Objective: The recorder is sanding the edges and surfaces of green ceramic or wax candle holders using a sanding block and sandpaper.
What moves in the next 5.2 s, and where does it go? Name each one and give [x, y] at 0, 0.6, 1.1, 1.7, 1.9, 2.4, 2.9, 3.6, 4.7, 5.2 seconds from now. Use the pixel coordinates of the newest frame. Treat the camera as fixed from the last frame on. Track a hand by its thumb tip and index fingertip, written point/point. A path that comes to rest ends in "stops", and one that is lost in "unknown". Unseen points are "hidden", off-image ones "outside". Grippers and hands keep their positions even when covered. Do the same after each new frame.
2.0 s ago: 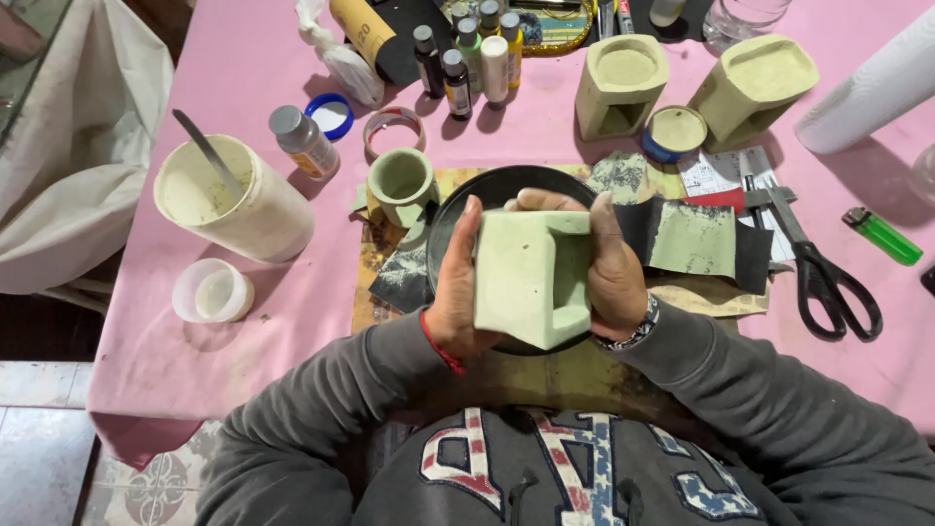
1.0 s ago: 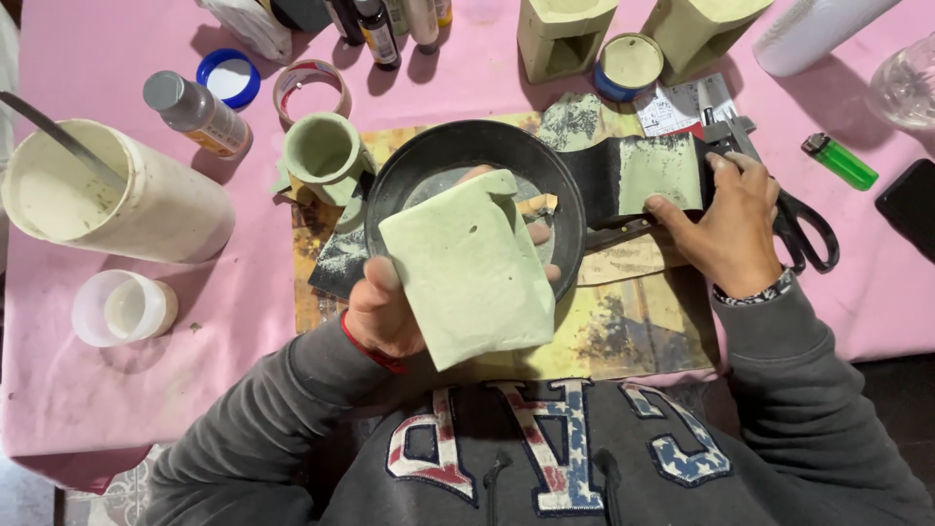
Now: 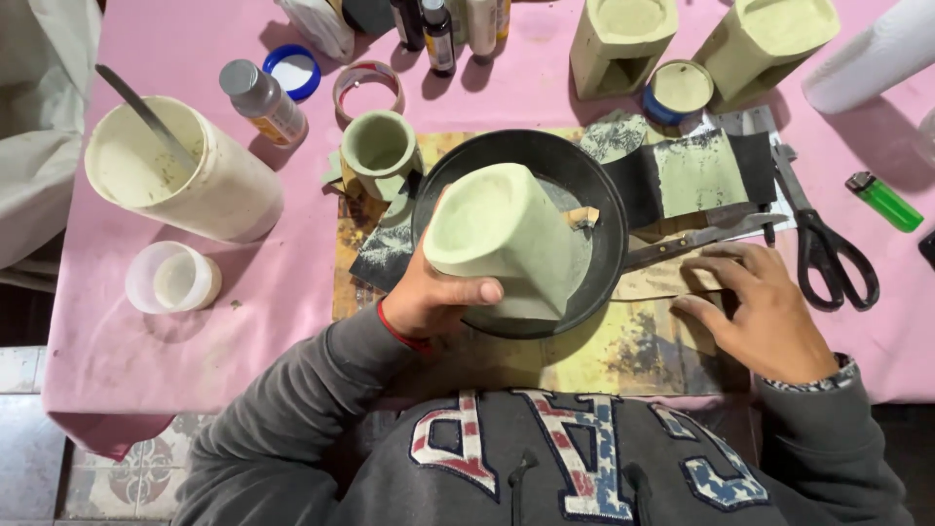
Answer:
pale green square candle holder: [500, 241] [483, 245] [461, 143] [543, 49] [539, 58] [542, 83] [530, 76] stops
black sandpaper strip with tan backing: [692, 175] [692, 175] [692, 175] [692, 175] [692, 175] [692, 175] [692, 175] [704, 160] [537, 182] [544, 168]
white and tan flat sanding block: [669, 278] [664, 275] [712, 285] [774, 328] [793, 335] [813, 329] [826, 259] [924, 288] [557, 269] [537, 238]
left hand: [494, 293]/[498, 188] [508, 313]/[459, 213] [489, 214]/[441, 104] [550, 106]/outside [552, 107]/[538, 15] [533, 134]/[548, 51] [555, 93]/outside [695, 150]/[681, 116] [530, 152]/[521, 149] [531, 153]/[528, 151]
right hand: [687, 298]/[698, 264] [687, 298]/[687, 239] [738, 331]/[736, 254] [772, 378]/[790, 296] [771, 381]/[802, 302] [774, 368]/[818, 300] [829, 272]/[754, 248] [934, 306]/[846, 287] [624, 239]/[614, 221] [614, 249]/[593, 227]

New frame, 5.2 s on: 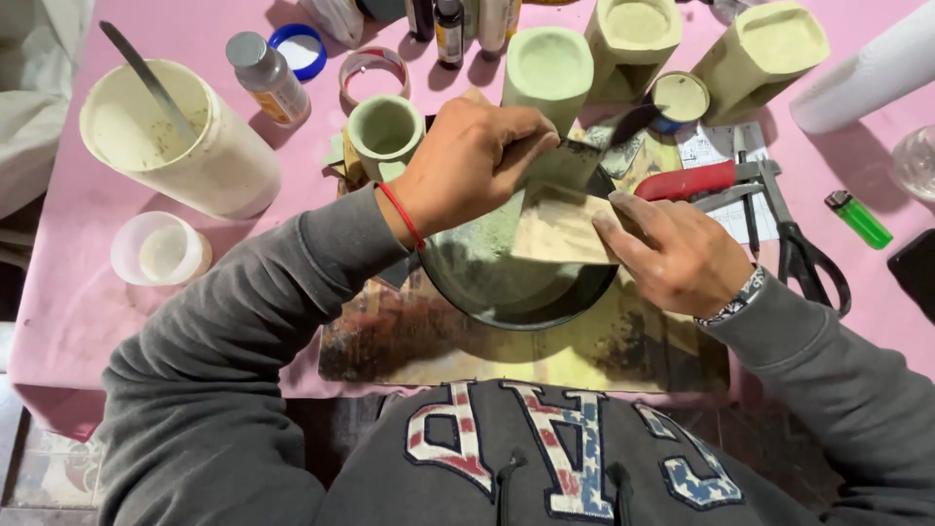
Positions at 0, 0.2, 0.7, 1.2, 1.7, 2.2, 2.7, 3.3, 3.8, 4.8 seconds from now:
black sandpaper strip with tan backing: [564, 164] [569, 164] [566, 164] [571, 161] [534, 138] [583, 160] [567, 198] [574, 181] [566, 197] [551, 221]
white and tan flat sanding block: [570, 226] [566, 227] [553, 284] [563, 241] [614, 251] [619, 264] [615, 204] [611, 270] [603, 294] [589, 301]
left hand: [550, 148]/[546, 146] [558, 142]/[552, 141] [558, 129]/[554, 127] [561, 131]/[555, 131] [520, 106]/[516, 104] [523, 133]/[525, 126] [496, 167]/[495, 163] [514, 143]/[505, 138] [472, 145]/[539, 135] [531, 186]/[543, 171]
right hand: [619, 252]/[602, 229] [618, 256]/[595, 233] [620, 278]/[582, 244] [643, 258]/[613, 218] [646, 281]/[632, 236] [687, 250]/[574, 224] [653, 219]/[598, 254] [634, 212]/[590, 263] [611, 232]/[580, 283] [574, 268]/[562, 246]

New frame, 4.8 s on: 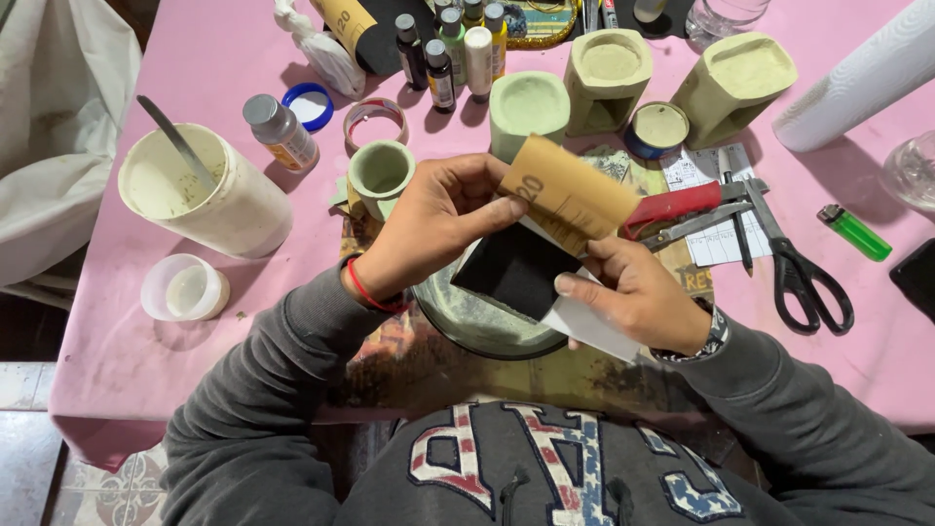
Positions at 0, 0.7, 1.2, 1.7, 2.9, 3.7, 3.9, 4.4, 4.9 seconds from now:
pale green square candle holder: [527, 111] [527, 111] [527, 111] [527, 111] [527, 111] [527, 111] [527, 111] [519, 108] [501, 253]
black sandpaper strip with tan backing: [538, 241] [536, 246] [527, 254] [533, 249] [540, 257] [620, 188] [621, 190] [662, 170] [612, 241]
white and tan flat sanding block: [581, 316] [587, 317] [587, 314] [579, 302] [594, 303] [656, 263] [665, 266] [685, 261] [616, 328]
left hand: [515, 210]/[526, 196] [513, 209]/[528, 182] [499, 207]/[526, 203] [510, 187]/[532, 198] [531, 239]/[544, 193] [572, 135]/[552, 47] [553, 164]/[541, 63] [524, 170]/[510, 52] [520, 300]/[465, 184]
right hand: [564, 285]/[554, 265] [568, 290]/[556, 259] [573, 288]/[597, 266] [574, 286]/[586, 265] [591, 262]/[591, 232] [673, 192]/[608, 196] [678, 188]/[610, 199] [722, 196]/[640, 222] [640, 288]/[598, 250]

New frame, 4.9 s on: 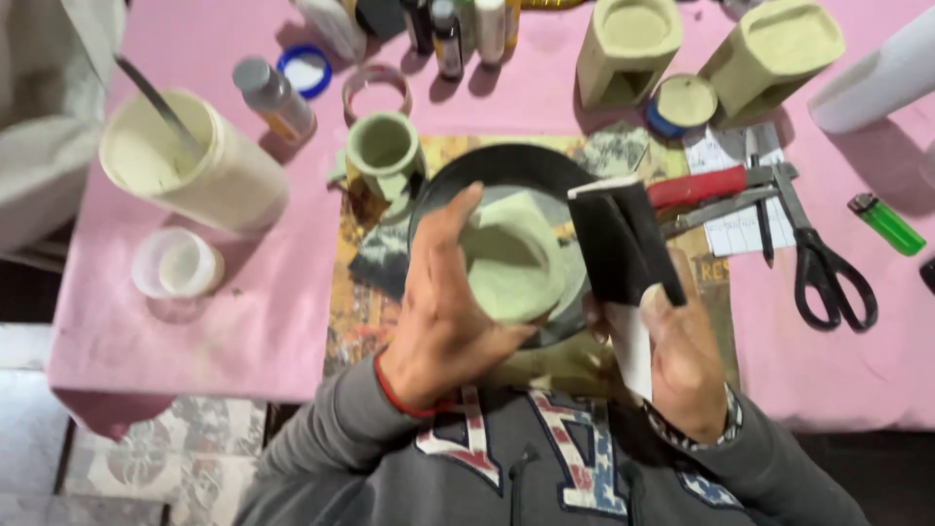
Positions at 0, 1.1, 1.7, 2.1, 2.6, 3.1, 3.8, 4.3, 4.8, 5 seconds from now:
pale green square candle holder: [510, 260] [514, 229] [523, 249] [517, 247] [513, 242] [505, 231] [517, 288] [493, 267] [514, 291] [502, 284]
black sandpaper strip with tan backing: [624, 243] [620, 114] [595, 129] [591, 137] [586, 141] [579, 184] [579, 229] [579, 250] [562, 224] [580, 258]
white and tan flat sanding block: [630, 333] [610, 221] [594, 225] [591, 233] [588, 232] [592, 270] [609, 260] [610, 271] [599, 245] [612, 268]
left hand: [530, 306]/[471, 190] [535, 298]/[497, 158] [527, 291]/[510, 210] [519, 291]/[506, 215] [513, 292]/[498, 204] [506, 284]/[485, 198] [511, 341]/[500, 247] [493, 322]/[483, 234] [503, 342]/[500, 246] [495, 339]/[494, 250]
right hand: [654, 292]/[609, 252] [665, 150]/[603, 118] [643, 165]/[579, 137] [636, 172]/[577, 142] [629, 173]/[570, 149] [611, 229]/[595, 183] [585, 282]/[567, 234] [591, 290]/[569, 247] [584, 275]/[558, 229] [603, 297]/[579, 249]

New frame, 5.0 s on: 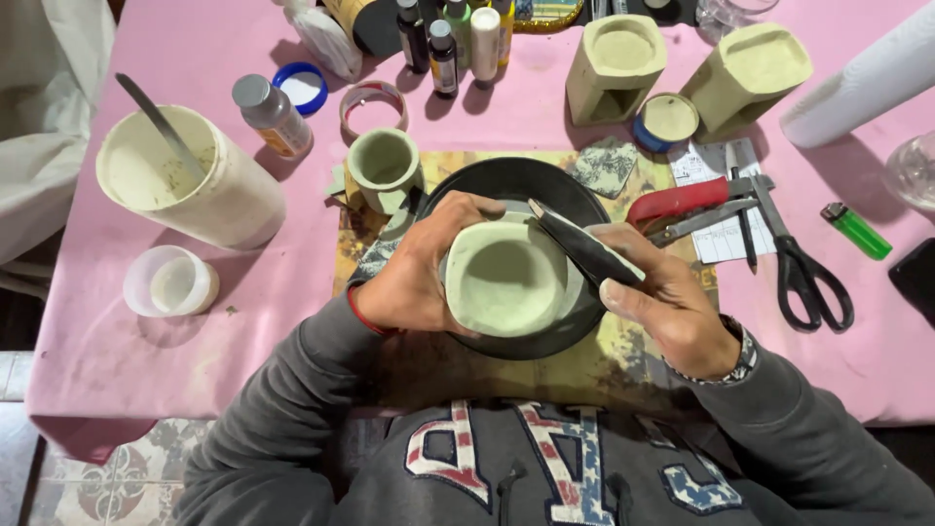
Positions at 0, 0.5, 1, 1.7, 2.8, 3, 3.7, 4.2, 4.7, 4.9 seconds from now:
pale green square candle holder: [505, 273] [517, 279] [507, 273] [485, 248] [508, 248] [497, 248] [512, 241] [492, 231] [496, 244] [508, 247]
black sandpaper strip with tan backing: [584, 248] [575, 221] [581, 243] [617, 249] [583, 225] [570, 220] [592, 222] [583, 240] [582, 238] [591, 226]
white and tan flat sanding block: [617, 260] [609, 242] [619, 264] [634, 335] [595, 323] [591, 313] [591, 325] [611, 273] [613, 270] [622, 263]
left hand: [496, 329]/[500, 237] [507, 329]/[502, 237] [498, 327]/[501, 246] [490, 307]/[470, 210] [518, 303]/[487, 198] [511, 309]/[479, 199] [520, 303]/[521, 234] [504, 301]/[504, 245] [502, 312]/[508, 263] [502, 318]/[505, 264]
right hand: [607, 289]/[584, 239] [590, 273]/[567, 228] [599, 291]/[579, 250] [629, 295]/[610, 267] [589, 264]/[570, 235] [574, 266]/[554, 240] [598, 265]/[579, 236] [585, 287]/[571, 242] stops

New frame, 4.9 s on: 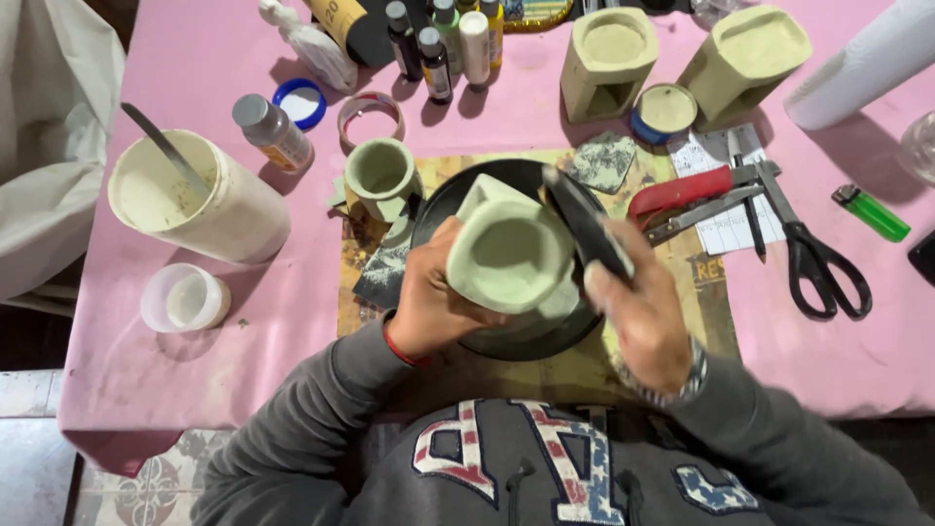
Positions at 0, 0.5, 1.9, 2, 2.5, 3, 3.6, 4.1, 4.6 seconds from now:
pale green square candle holder: [508, 248] [491, 241] [488, 237] [499, 246] [514, 262] [486, 240] [496, 242] [503, 249] [492, 246]
black sandpaper strip with tan backing: [587, 224] [577, 243] [580, 251] [580, 228] [573, 210] [581, 242] [572, 217] [573, 199] [571, 233]
white and tan flat sanding block: [619, 259] [605, 278] [609, 279] [614, 260] [607, 236] [612, 272] [575, 317] [583, 300] [587, 311]
left hand: [506, 318]/[505, 265] [509, 302]/[501, 252] [503, 305]/[501, 255] [517, 312]/[514, 257] [516, 326]/[518, 264] [515, 314]/[502, 242] [522, 300]/[505, 246] [522, 309]/[513, 261] [512, 308]/[506, 250]
right hand: [586, 281]/[572, 243] [580, 281]/[567, 242] [586, 288]/[570, 254] [589, 270]/[573, 233] [588, 253]/[570, 217] [581, 287]/[567, 245] [574, 260]/[562, 226] [573, 244]/[557, 212] [574, 278]/[559, 241]

